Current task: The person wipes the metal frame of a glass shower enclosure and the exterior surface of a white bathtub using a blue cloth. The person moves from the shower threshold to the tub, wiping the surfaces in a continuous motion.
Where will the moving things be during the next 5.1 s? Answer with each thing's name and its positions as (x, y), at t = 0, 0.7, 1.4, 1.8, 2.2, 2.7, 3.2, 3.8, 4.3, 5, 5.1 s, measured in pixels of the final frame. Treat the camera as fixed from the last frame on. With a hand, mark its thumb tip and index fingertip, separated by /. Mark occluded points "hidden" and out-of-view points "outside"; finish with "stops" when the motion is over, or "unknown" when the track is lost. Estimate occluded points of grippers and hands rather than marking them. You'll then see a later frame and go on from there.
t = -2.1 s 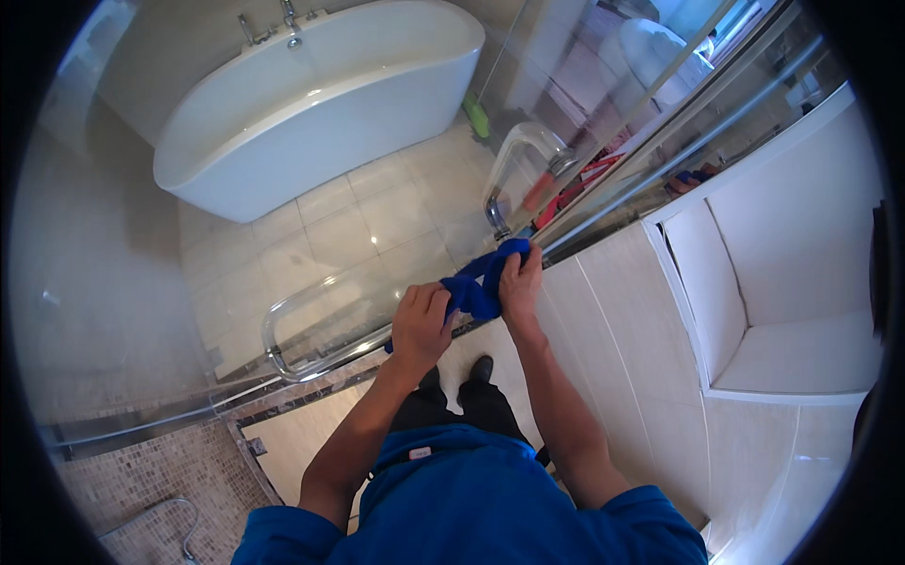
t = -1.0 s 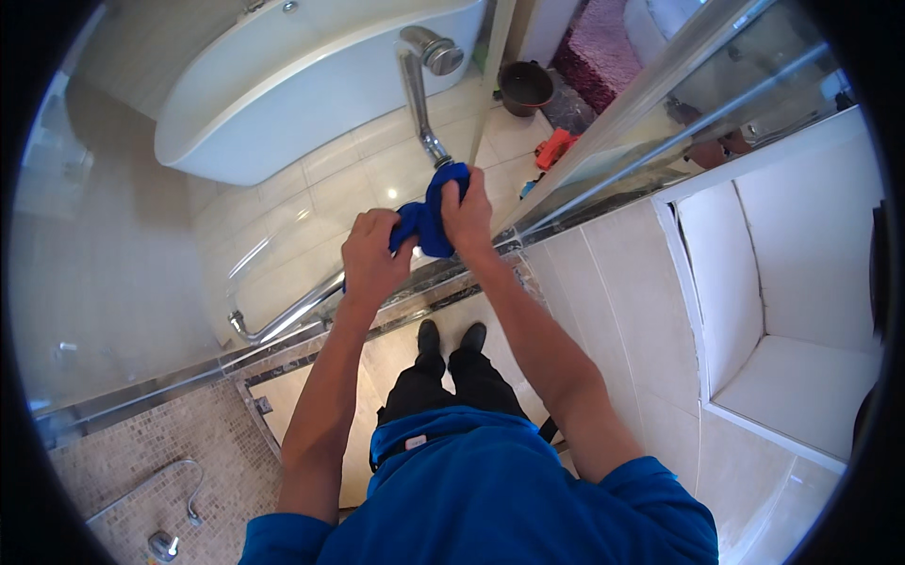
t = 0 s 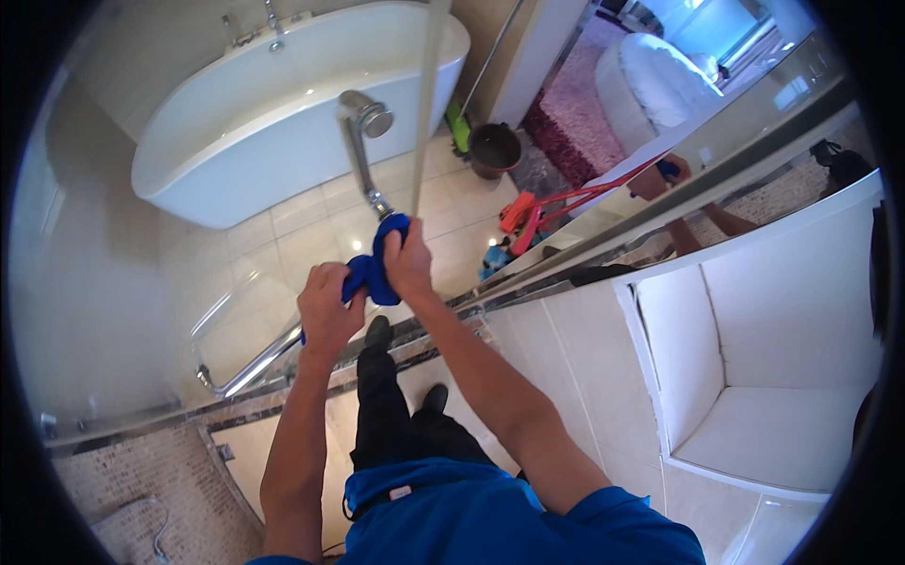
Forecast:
blue cloth: (375, 273) (323, 220) (316, 222) (317, 231) (313, 235) (351, 192) (348, 126) (347, 185) (358, 186) (363, 74) (368, 76)
glass shower door with chrome handle: (276, 290) (237, 194) (188, 148) (188, 204) (189, 233) (220, 189) (228, 192) (254, 219) (250, 231) (251, 113) (251, 113)
left hand: (362, 290)/(351, 276) (321, 240)/(309, 227) (317, 243)/(308, 227) (312, 250)/(301, 234) (314, 247)/(301, 235) (352, 209)/(343, 197) (335, 135)/(327, 123) (341, 187)/(335, 181) (349, 212)/(347, 214) (335, 83)/(331, 78) (340, 82)/(336, 77)
right hand: (394, 231)/(403, 221) (336, 182)/(345, 174) (321, 192)/(331, 184) (315, 204)/(321, 199) (310, 216)/(312, 208) (343, 175)/(338, 176) (345, 121)/(337, 121) (346, 194)/(336, 203) (340, 172)/(333, 181) (380, 66)/(385, 67) (386, 70)/(391, 70)

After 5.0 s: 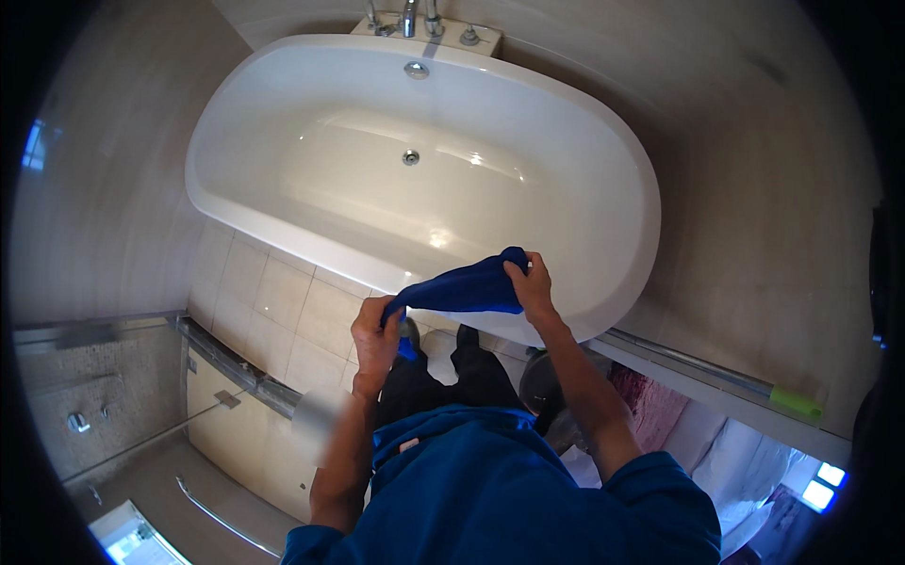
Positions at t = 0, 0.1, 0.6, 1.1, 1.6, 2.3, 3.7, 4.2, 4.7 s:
blue cloth: (460, 290) (468, 288) (455, 302) (453, 300) (526, 323) (541, 327) (567, 318) (552, 324) (496, 326)
left hand: (397, 309)/(395, 302) (408, 304)/(408, 294) (420, 311)/(420, 301) (418, 308)/(422, 298) (480, 331)/(491, 325) (506, 340)/(515, 332) (542, 339)/(554, 332) (529, 342)/(542, 336) (467, 336)/(480, 334)
right hand: (505, 264)/(516, 258) (510, 269)/(522, 263) (484, 303)/(505, 283) (489, 314)/(494, 305) (571, 331)/(585, 320) (580, 337)/(583, 334) (599, 312)/(596, 317) (578, 325)/(580, 329) (516, 333)/(516, 342)

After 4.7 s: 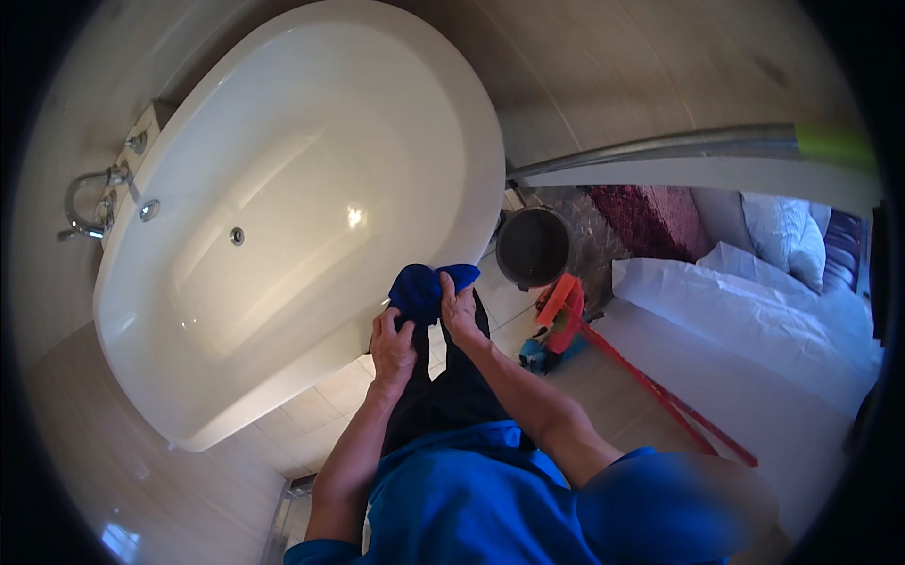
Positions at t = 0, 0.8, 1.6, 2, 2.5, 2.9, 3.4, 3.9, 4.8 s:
blue cloth: (420, 292) (413, 292) (431, 266) (431, 263) (441, 262) (443, 268) (427, 267) (435, 225) (412, 249)
left hand: (405, 335)/(411, 322) (395, 336)/(402, 326) (419, 308)/(435, 303) (417, 309)/(434, 302) (428, 303)/(441, 297) (431, 303)/(448, 297) (423, 305)/(444, 297) (435, 292)/(452, 285) (438, 254)/(458, 245)
right hand: (443, 275)/(458, 272) (442, 272)/(450, 264) (465, 232)/(462, 226) (465, 234)/(463, 231) (480, 237)/(472, 222) (454, 239)/(449, 230) (466, 226)/(442, 217) (477, 202)/(460, 192) (450, 180)/(455, 171)

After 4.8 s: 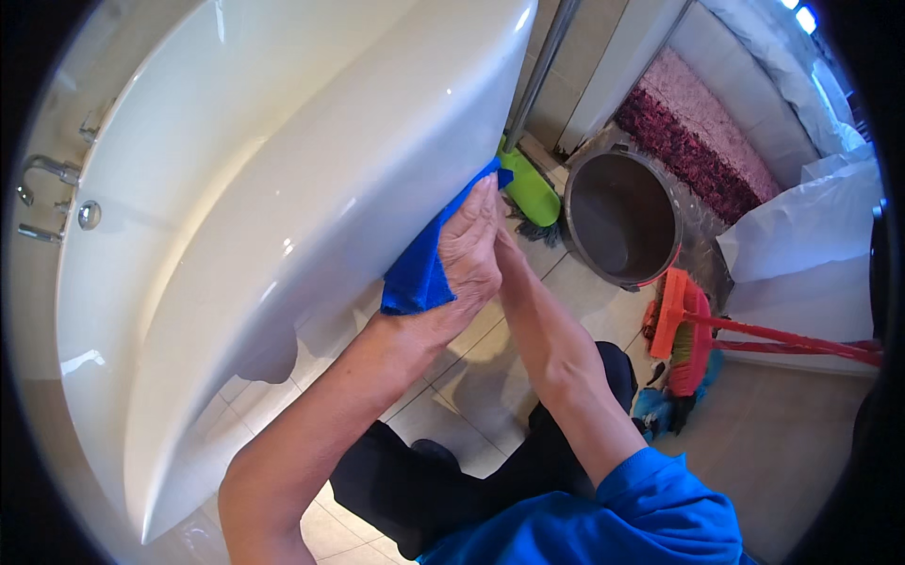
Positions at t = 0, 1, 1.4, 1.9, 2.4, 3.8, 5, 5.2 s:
blue cloth: (426, 258) (417, 294) (391, 317) (375, 339) (417, 293) (410, 289) (396, 312) (378, 328)
left hand: (458, 213)/(492, 184) (428, 292)/(436, 266) (402, 335)/(406, 310) (377, 350)/(381, 328) (404, 319)/(412, 293) (343, 369)/(339, 362) (332, 372)/(335, 359) (307, 373)/(310, 364)
right hand: (468, 158)/(475, 159) (460, 237)/(435, 241) (445, 255)/(423, 259) (414, 282)/(393, 286) (475, 219)/(459, 220) (473, 213)/(504, 188) (469, 245)/(499, 206) (444, 262)/(488, 207)

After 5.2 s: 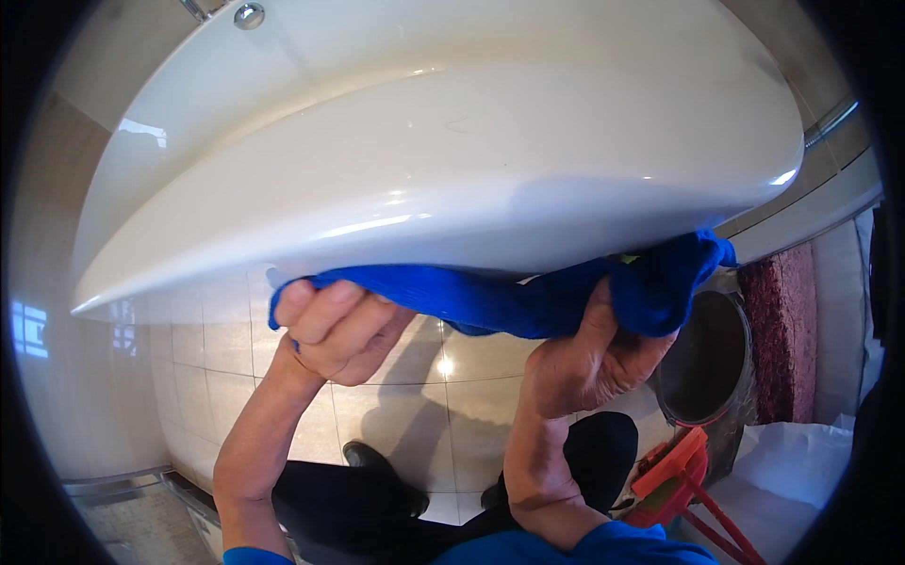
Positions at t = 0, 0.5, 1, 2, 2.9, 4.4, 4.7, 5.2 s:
blue cloth: (506, 305) (352, 271) (307, 328) (327, 319) (236, 336) (165, 315) (153, 290) (146, 299)
left hand: (386, 295)/(402, 290) (282, 303)/(187, 291) (277, 316)/(218, 280) (282, 318)/(245, 282) (187, 311)/(153, 305) (145, 303)/(128, 281) (119, 269)/(115, 251) (121, 293)/(105, 275)
right hand: (606, 290)/(671, 272) (343, 299)/(376, 240) (334, 321)/(355, 267) (397, 311)/(496, 252) (301, 306)/(301, 299) (192, 266)/(178, 204) (136, 213)/(129, 198) (155, 283)/(128, 252)

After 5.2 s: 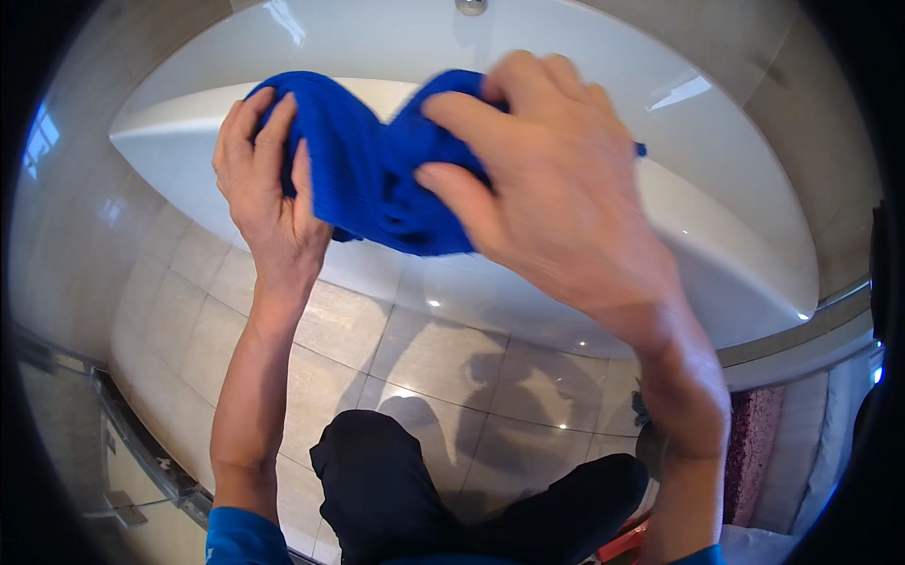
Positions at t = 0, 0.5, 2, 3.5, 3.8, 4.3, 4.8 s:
blue cloth: (385, 177) (479, 241) (537, 350) (480, 345) (514, 350) (440, 324) (442, 308)
left hand: (310, 140)/(299, 102) (369, 238)/(339, 195) (487, 339)/(503, 331) (428, 322)/(426, 318) (457, 326)/(455, 323) (359, 287)/(354, 290) (351, 273)/(349, 275)
right hand: (456, 174)/(457, 117) (572, 215)/(587, 153) (563, 366)/(560, 354) (520, 346)/(515, 343) (560, 356)/(550, 357) (505, 333)/(501, 335) (529, 327)/(528, 321)

